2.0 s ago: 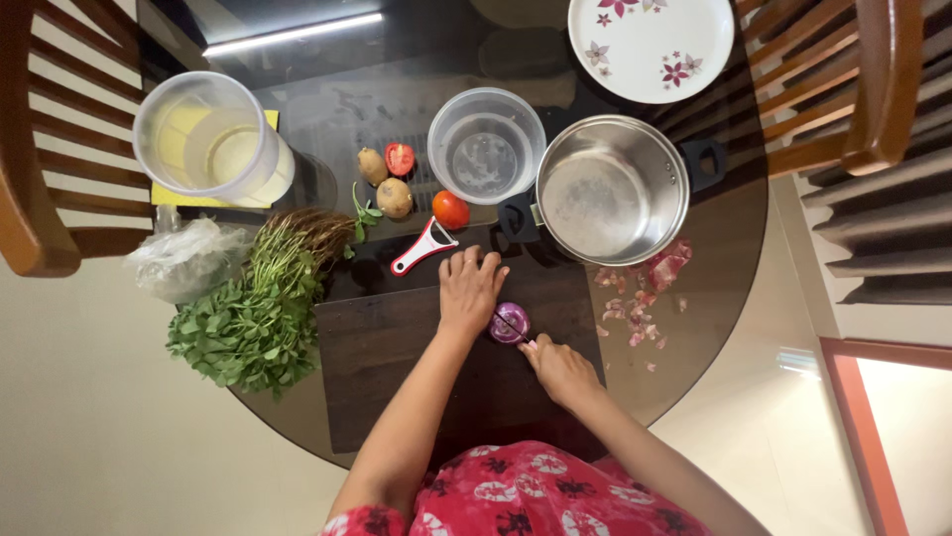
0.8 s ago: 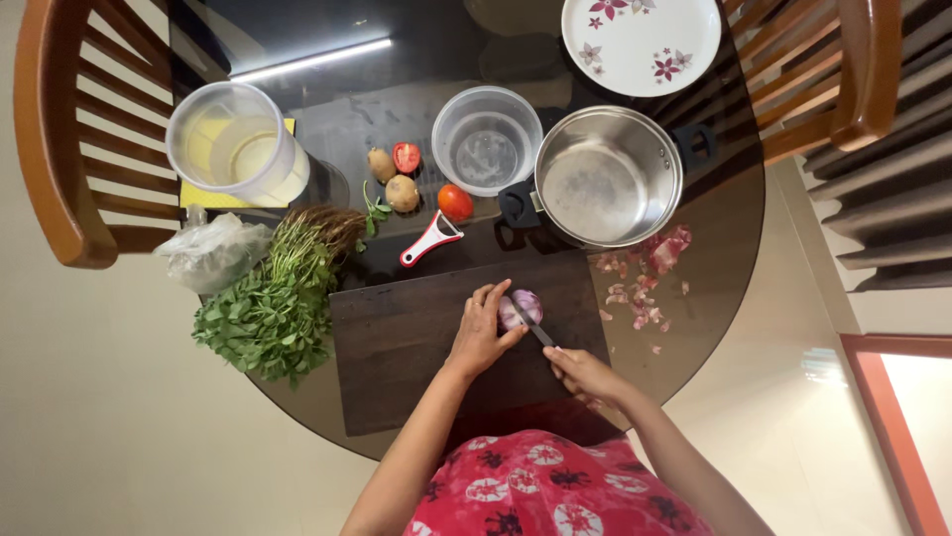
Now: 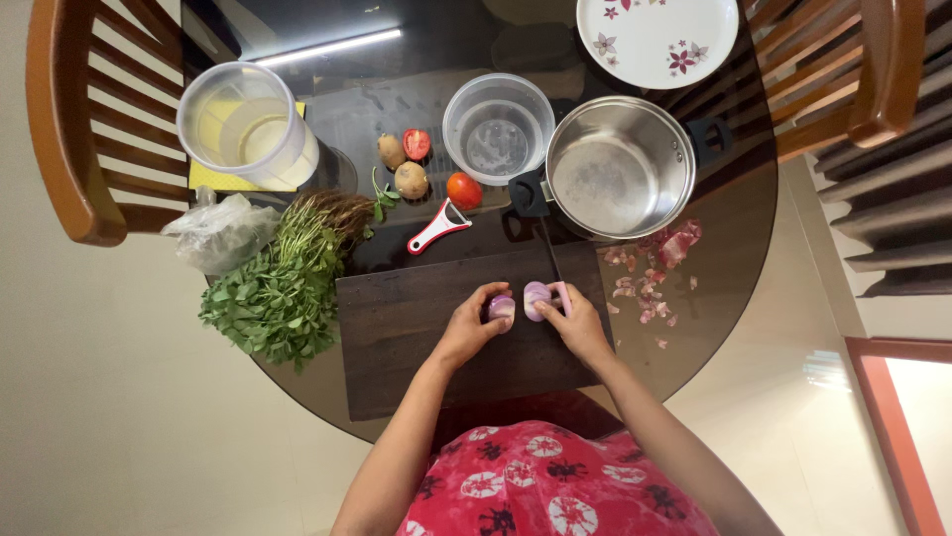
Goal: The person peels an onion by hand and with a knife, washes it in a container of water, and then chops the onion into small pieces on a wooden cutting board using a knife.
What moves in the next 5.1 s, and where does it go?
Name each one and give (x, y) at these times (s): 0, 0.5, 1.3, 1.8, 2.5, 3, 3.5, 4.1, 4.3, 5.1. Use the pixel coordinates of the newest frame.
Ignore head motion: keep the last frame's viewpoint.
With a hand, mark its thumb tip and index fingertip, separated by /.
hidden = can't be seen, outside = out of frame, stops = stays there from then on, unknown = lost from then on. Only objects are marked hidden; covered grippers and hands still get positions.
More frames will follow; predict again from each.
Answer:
small knife with pink handle: (559, 280) (504, 306) (563, 312) (552, 318) (551, 319) (549, 320) (548, 321) (541, 325) (548, 334) (564, 361)
peeled red onion half: (501, 308) (463, 317) (396, 334) stops
left hand: (509, 325)/(505, 285) (415, 334)/(426, 313) (532, 321)/(525, 290) (533, 320)/(525, 288) (508, 304)/(526, 275) (507, 303)/(525, 273) (509, 305)/(525, 274) (541, 311)/(543, 288) (544, 312)/(548, 286) (546, 317)/(545, 286)
right hand: (537, 305)/(544, 293) (517, 334)/(528, 314) (571, 334)/(573, 326) (562, 338)/(568, 338) (557, 337)/(570, 343) (551, 334)/(566, 339) (550, 334)/(566, 339) (540, 336)/(552, 341) (548, 350)/(558, 355) (568, 384)/(580, 388)

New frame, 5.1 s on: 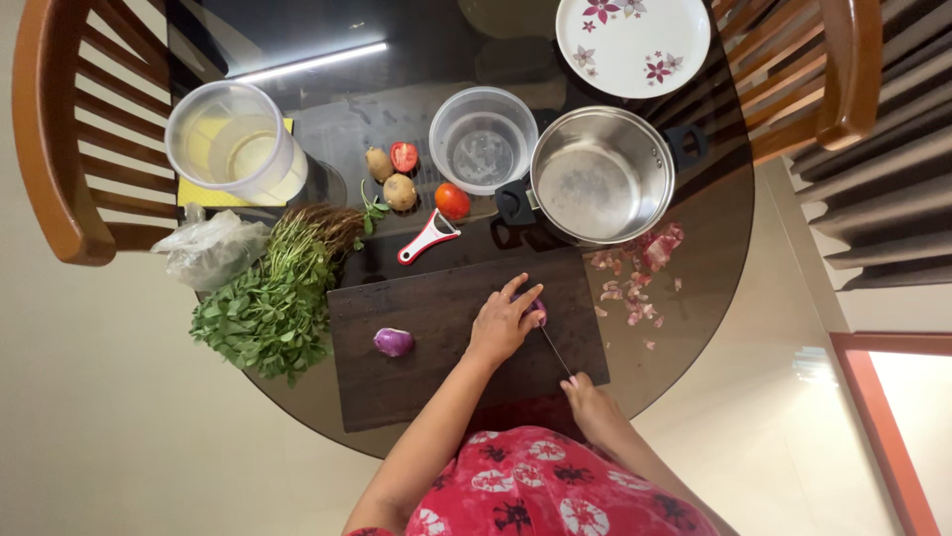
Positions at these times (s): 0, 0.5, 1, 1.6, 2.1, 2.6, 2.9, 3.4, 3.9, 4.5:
small knife with pink handle: (561, 360) (551, 333) (543, 331) (540, 330) (539, 330) (539, 335) (535, 335) (537, 336) (532, 326) (532, 324)
left hand: (542, 317)/(540, 287) (495, 300)/(502, 277) (500, 317)/(523, 286) (500, 315)/(522, 283) (502, 315)/(522, 282) (504, 317)/(523, 288) (536, 315)/(538, 280) (532, 317)/(535, 287) (528, 319)/(518, 302) (525, 316)/(514, 305)
right hand: (565, 383)/(577, 387) (559, 355)/(565, 352) (546, 353)/(557, 341) (545, 351)/(559, 357) (544, 348)/(557, 353) (541, 350)/(556, 355) (536, 347)/(548, 351) (535, 346)/(546, 353) (543, 361)/(538, 332) (544, 364)/(535, 331)

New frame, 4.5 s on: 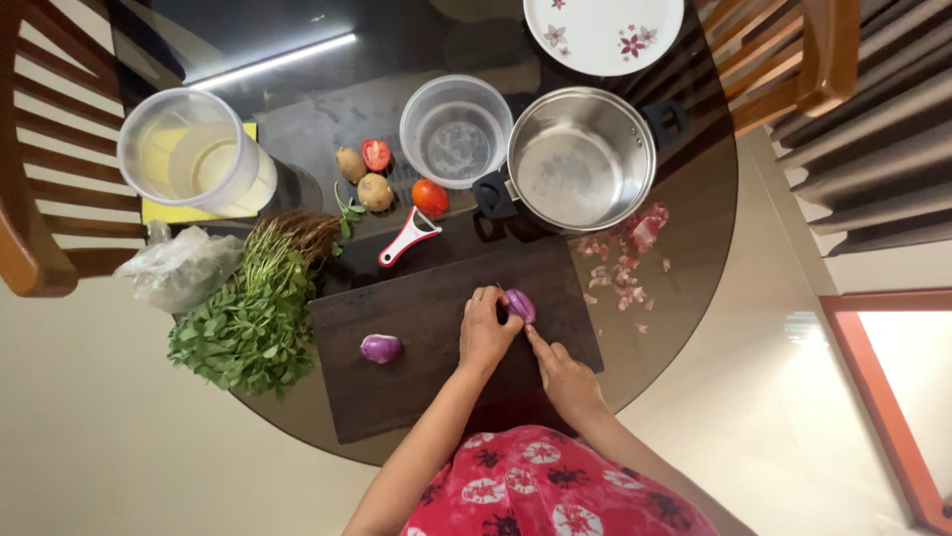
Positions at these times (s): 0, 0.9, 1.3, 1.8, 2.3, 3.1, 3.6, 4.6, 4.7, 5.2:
small knife with pink handle: (524, 322) (524, 325) (523, 324) (533, 334) (576, 329) (534, 310) (533, 307) (533, 318) (529, 310) (533, 324)
left hand: (516, 315)/(504, 304) (519, 315)/(504, 295) (518, 314)/(502, 295) (519, 315)/(505, 293) (503, 326)/(529, 298) (507, 318)/(498, 287) (508, 316)/(504, 284) stops
right hand: (539, 360)/(528, 328) (540, 360)/(528, 328) (538, 361)/(530, 331) (549, 372)/(540, 341) (592, 371)/(589, 341) (545, 338)/(540, 311) (546, 336)/(541, 307) (546, 348)/(543, 320) (541, 338)/(538, 312) (543, 351)/(539, 324)

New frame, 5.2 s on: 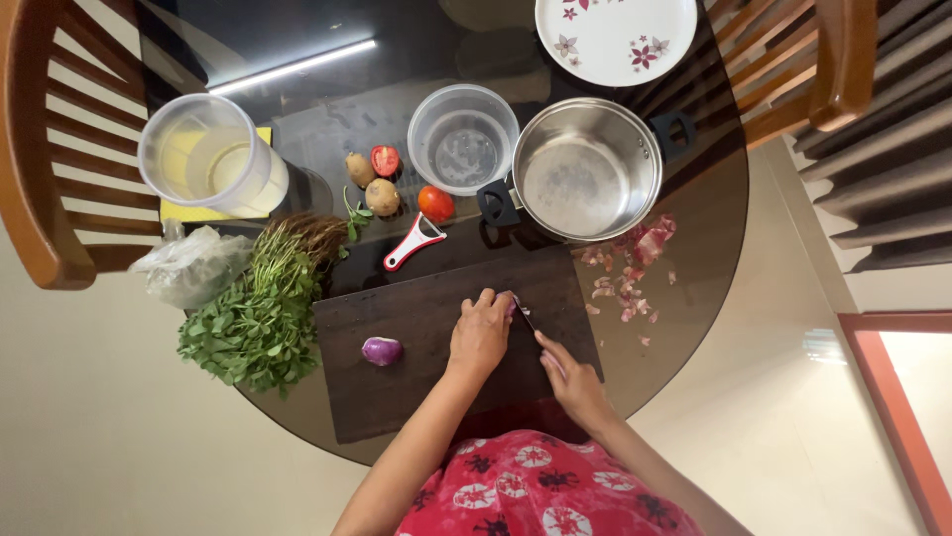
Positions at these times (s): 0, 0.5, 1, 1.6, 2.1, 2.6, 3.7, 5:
small knife with pink handle: (534, 331) (521, 303) (538, 330) (528, 321) (524, 309) (534, 341) (538, 338) (528, 322)
right hand: (544, 358)/(540, 331) (530, 328)/(527, 304) (552, 365)/(550, 336) (540, 353)/(536, 324) (532, 337)/(530, 310) (546, 374)/(542, 344) (550, 372)/(548, 341) (538, 353)/(536, 324)

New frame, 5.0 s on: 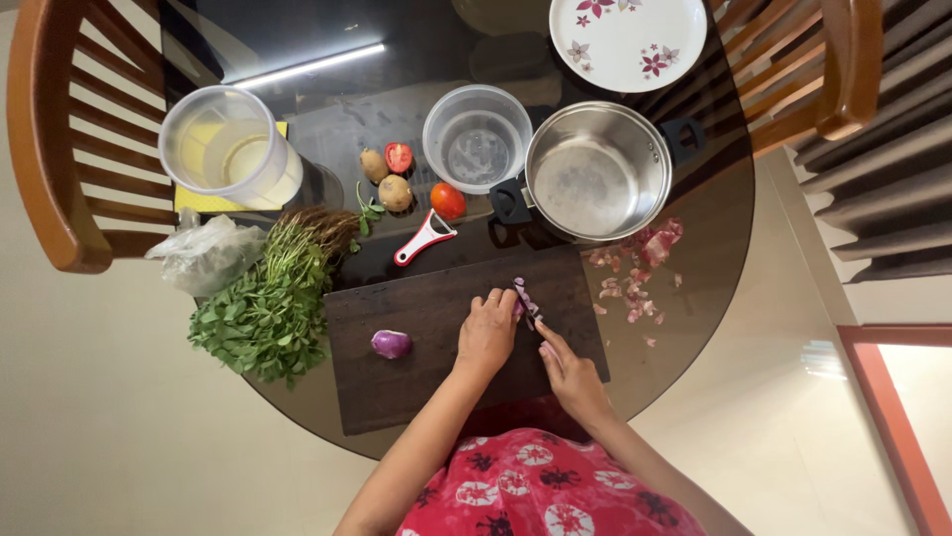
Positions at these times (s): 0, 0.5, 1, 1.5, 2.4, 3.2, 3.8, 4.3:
small knife with pink handle: (534, 320) (528, 318) (541, 319) (519, 298) (535, 322) (525, 316) stops
right hand: (543, 351)/(542, 323) (536, 351)/(533, 325) (550, 353)/(551, 323) (527, 330)/(524, 301) (544, 358)/(543, 326) (532, 348)/(529, 319) stops

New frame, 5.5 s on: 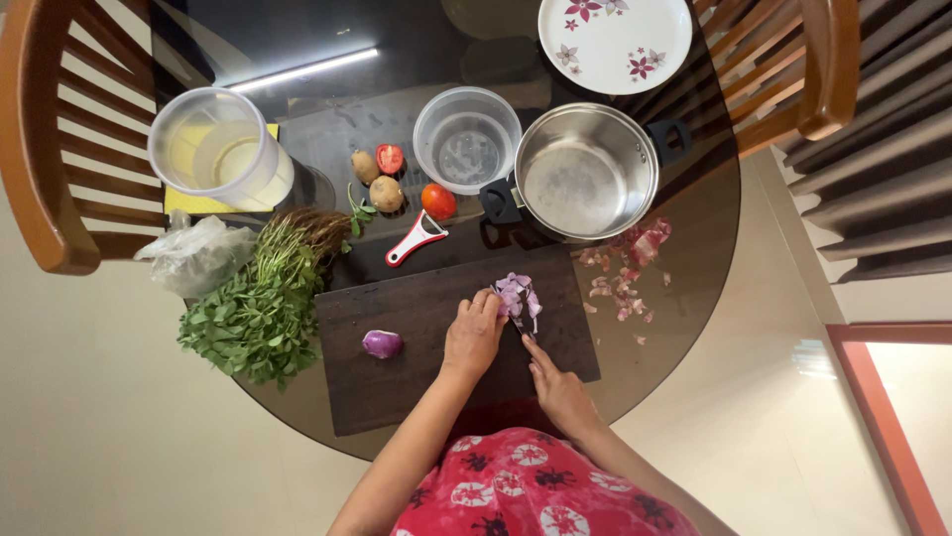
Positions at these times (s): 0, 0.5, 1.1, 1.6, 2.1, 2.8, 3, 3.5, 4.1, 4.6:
small knife with pink handle: (519, 331) (519, 324) (519, 334) (528, 321) (506, 304) (516, 323) (510, 315) (515, 329) (512, 321) (508, 317)
right hand: (532, 367)/(529, 336) (531, 357)/(528, 325) (530, 369)/(527, 337) (537, 353)/(538, 321) (517, 338)/(514, 308) (529, 361)/(527, 329) (522, 348)/(519, 316) (525, 363)/(522, 329) (523, 355)/(520, 321) (519, 351)/(515, 317)

